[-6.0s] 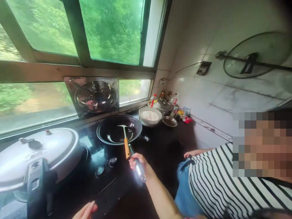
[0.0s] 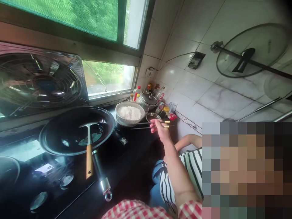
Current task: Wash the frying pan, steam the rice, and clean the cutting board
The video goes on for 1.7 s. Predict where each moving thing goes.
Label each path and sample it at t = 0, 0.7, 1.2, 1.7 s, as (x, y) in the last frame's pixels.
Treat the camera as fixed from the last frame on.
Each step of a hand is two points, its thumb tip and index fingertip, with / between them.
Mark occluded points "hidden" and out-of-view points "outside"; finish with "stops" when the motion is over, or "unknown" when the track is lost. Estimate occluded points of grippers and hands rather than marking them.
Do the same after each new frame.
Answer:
pair of dark chopsticks with gold ends: (153, 126) (136, 107) (136, 107) (133, 101)
right hand: (155, 120)/(151, 121) (135, 105)/(136, 109) (132, 107)/(134, 110) (131, 99)/(131, 103)

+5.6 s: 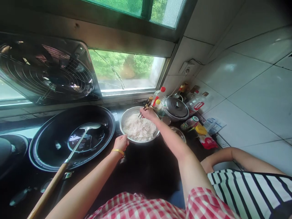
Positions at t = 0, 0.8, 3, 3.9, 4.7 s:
pair of dark chopsticks with gold ends: (146, 108) (152, 107) (160, 116) hidden (144, 106)
right hand: (140, 110)/(140, 115) (148, 102)/(148, 109) (158, 113)/(156, 117) unknown

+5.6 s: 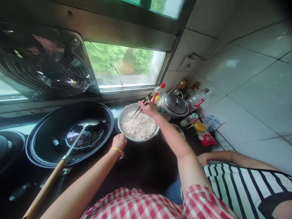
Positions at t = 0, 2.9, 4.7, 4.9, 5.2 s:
pair of dark chopsticks with gold ends: (141, 106) (141, 121) (153, 103) (156, 108) (159, 114)
right hand: (138, 102)/(138, 109) (137, 120)/(139, 127) (148, 102)/(147, 109) (153, 104)/(151, 110) (154, 112)/(153, 118)

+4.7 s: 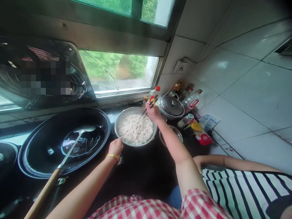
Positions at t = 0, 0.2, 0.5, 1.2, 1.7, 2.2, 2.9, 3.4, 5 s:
pair of dark chopsticks with gold ends: (149, 107) (152, 111) (155, 118) (139, 128) (149, 127) (143, 108) (143, 149) (144, 148) (158, 151)
left hand: (122, 139)/(122, 143) (122, 139)/(122, 144) (122, 139)/(122, 143) (122, 139)/(122, 143) (122, 139)/(122, 143) (122, 138)/(122, 144) (122, 139)/(121, 143) (122, 138)/(122, 142) (125, 109)/(122, 110)
right hand: (143, 107)/(143, 113) (149, 108)/(147, 114) (150, 116)/(149, 122) (134, 127)/(135, 134) (145, 122)/(144, 129) (137, 107)/(137, 111) (141, 156)/(138, 153) (141, 155)/(137, 152) (156, 139)/(156, 142)

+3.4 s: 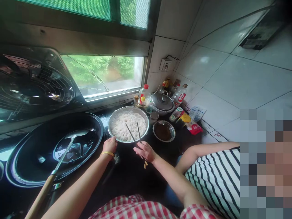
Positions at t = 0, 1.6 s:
pair of dark chopsticks with gold ends: (138, 144) (151, 144)
left hand: (115, 137)/(116, 141) (116, 109)/(113, 110)
right hand: (135, 151)/(132, 148) (148, 133)/(149, 136)

